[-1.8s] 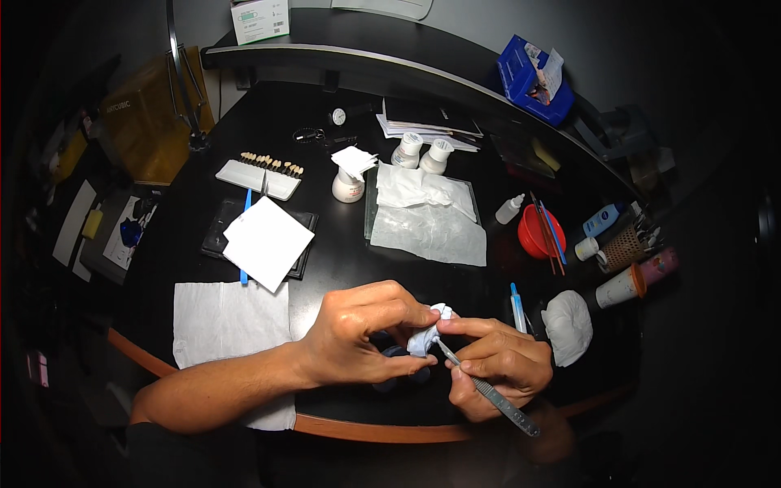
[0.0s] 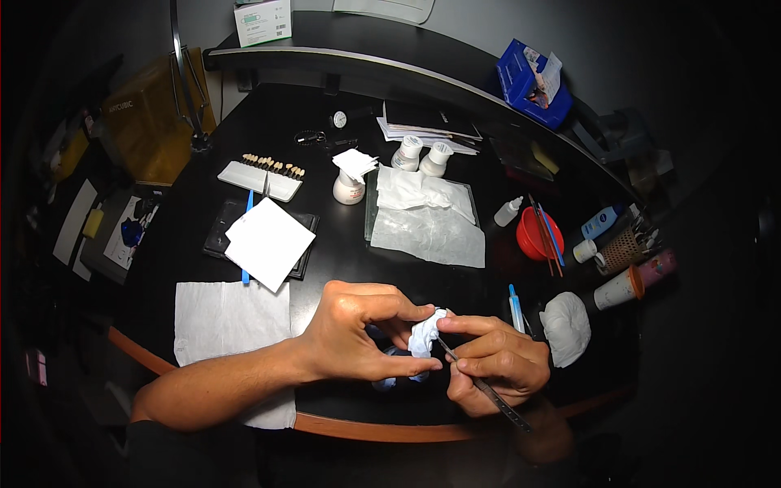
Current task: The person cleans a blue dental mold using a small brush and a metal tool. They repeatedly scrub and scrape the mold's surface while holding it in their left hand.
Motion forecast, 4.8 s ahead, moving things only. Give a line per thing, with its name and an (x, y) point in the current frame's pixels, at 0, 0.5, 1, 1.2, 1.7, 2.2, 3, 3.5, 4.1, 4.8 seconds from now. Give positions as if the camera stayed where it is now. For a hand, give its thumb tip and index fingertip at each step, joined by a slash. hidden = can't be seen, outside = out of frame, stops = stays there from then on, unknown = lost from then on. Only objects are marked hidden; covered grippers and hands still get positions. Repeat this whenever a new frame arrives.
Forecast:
light blue partial dental mold: (425, 332) (405, 288) (401, 289) (403, 297) (401, 297) (400, 301) (408, 291) (411, 293) (411, 278) (420, 275)
metal scalpel: (481, 383) (492, 324) (492, 333) (501, 333) (501, 336) (493, 338) (501, 337) (500, 341) (493, 330) (499, 329)
blue toothbrush: hidden (450, 330) (459, 322) (455, 308) (451, 309) (449, 313) (452, 317) (450, 320) (459, 318) (453, 329)
left hand: (433, 364)/(430, 314) (417, 316)/(410, 277) (415, 319)/(404, 272) (412, 325)/(410, 273) (415, 324)/(405, 276) (407, 326)/(406, 277) (419, 328)/(419, 270) (419, 334)/(423, 277) (417, 315)/(425, 255) (412, 299)/(425, 252)
right hand: (448, 364)/(463, 366) (455, 312)/(466, 313) (466, 333)/(481, 332) (461, 320)/(472, 323) (461, 321)/(467, 324) (458, 322)/(458, 322) (456, 321)/(467, 328) (454, 327)/(464, 330) (467, 322)/(479, 325) (458, 312)/(472, 318)

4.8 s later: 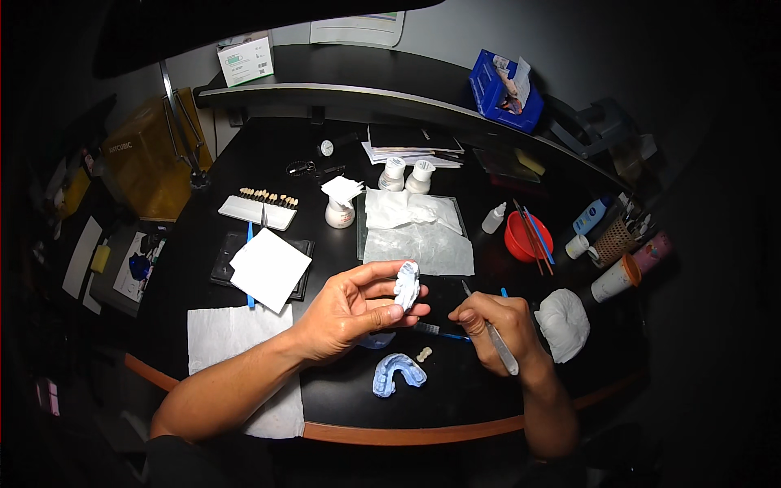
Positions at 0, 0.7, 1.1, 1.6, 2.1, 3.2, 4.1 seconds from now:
light blue partial dental mold: (408, 285) (414, 312) (417, 313) (419, 314) (417, 321) stops
metal scalpel: (491, 329) (482, 344) (469, 347) (470, 355) (471, 363) stops
left hand: (401, 308)/(412, 264) (412, 338)/(423, 295) (413, 339)/(426, 295) (411, 338)/(427, 294) (411, 345)/(428, 297) (414, 350)/(432, 302) (414, 350)/(432, 304)
right hand: (449, 317)/(465, 321) (448, 334)/(456, 311) (436, 341)/(447, 320) (433, 348)/(437, 329) (438, 345)/(441, 337) (439, 347)/(442, 342) (441, 348)/(445, 344)

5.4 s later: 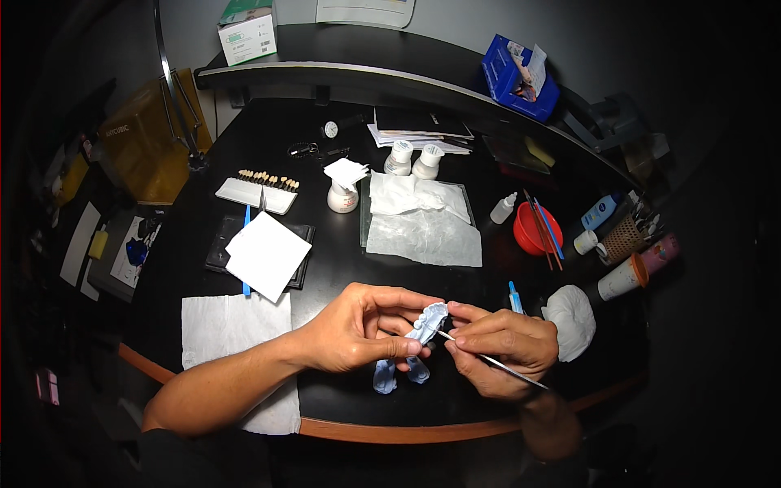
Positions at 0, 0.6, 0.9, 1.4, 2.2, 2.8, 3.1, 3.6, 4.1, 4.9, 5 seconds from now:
light blue partial dental mold: (427, 323) (425, 318) (424, 317) (425, 318) (426, 318) (425, 319) (426, 318) (424, 318) (424, 318) (407, 307) (406, 308)
metal scalpel: (488, 359) (487, 356) (485, 352) (484, 354) (490, 355) (476, 375) (474, 374) (474, 374) (481, 373) (493, 353) (491, 354)
left hand: (416, 352)/(438, 305) (421, 346)/(433, 294) (422, 345)/(432, 295) (424, 346)/(433, 295) (418, 344)/(432, 294) (418, 346)/(433, 295) (419, 347)/(432, 295) (419, 347)/(432, 295) (422, 348)/(432, 295) (426, 339)/(420, 281) (426, 340)/(421, 283)
right hand: (448, 347)/(457, 341) (445, 339)/(455, 335) (444, 337)/(456, 335) (445, 339)/(456, 336) (450, 340)/(464, 338) (437, 347)/(449, 346) (437, 349)/(448, 348) (438, 348)/(445, 348) (447, 345)/(455, 340) (461, 340)/(473, 334) (456, 341)/(468, 333)

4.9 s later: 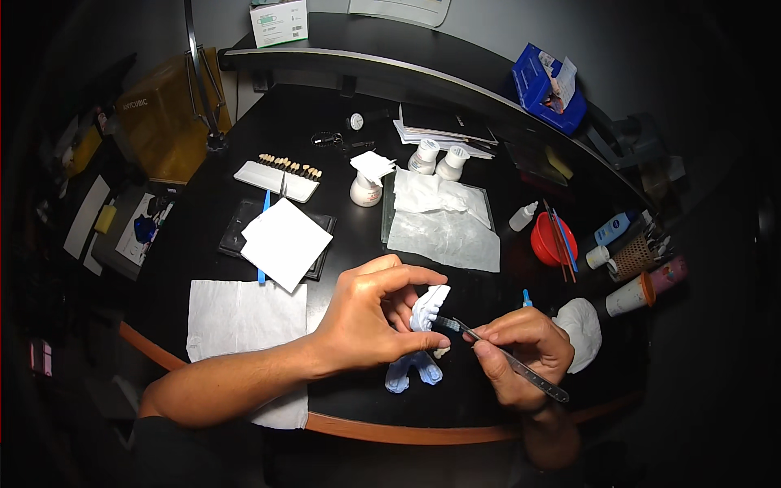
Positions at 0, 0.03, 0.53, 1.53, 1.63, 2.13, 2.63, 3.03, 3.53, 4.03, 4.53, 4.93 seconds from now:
light blue partial dental mold: (427, 307) (427, 308) (429, 315) (435, 325) stops
left hand: (444, 341)/(443, 282) (443, 342)/(443, 284) (446, 350)/(444, 289) (445, 357)/(456, 303) (444, 355)/(458, 303) (440, 350)/(462, 305) (446, 354)/(459, 302) (446, 341)/(456, 302) stops
right hand: (479, 345)/(492, 339) (474, 345)/(488, 338) (465, 349)/(477, 337) (470, 355)/(481, 349) (470, 355)/(481, 348) (471, 355)/(482, 348) (469, 349)/(479, 344) (468, 350)/(479, 345) (469, 353)/(477, 352) (471, 353)/(482, 351) stops

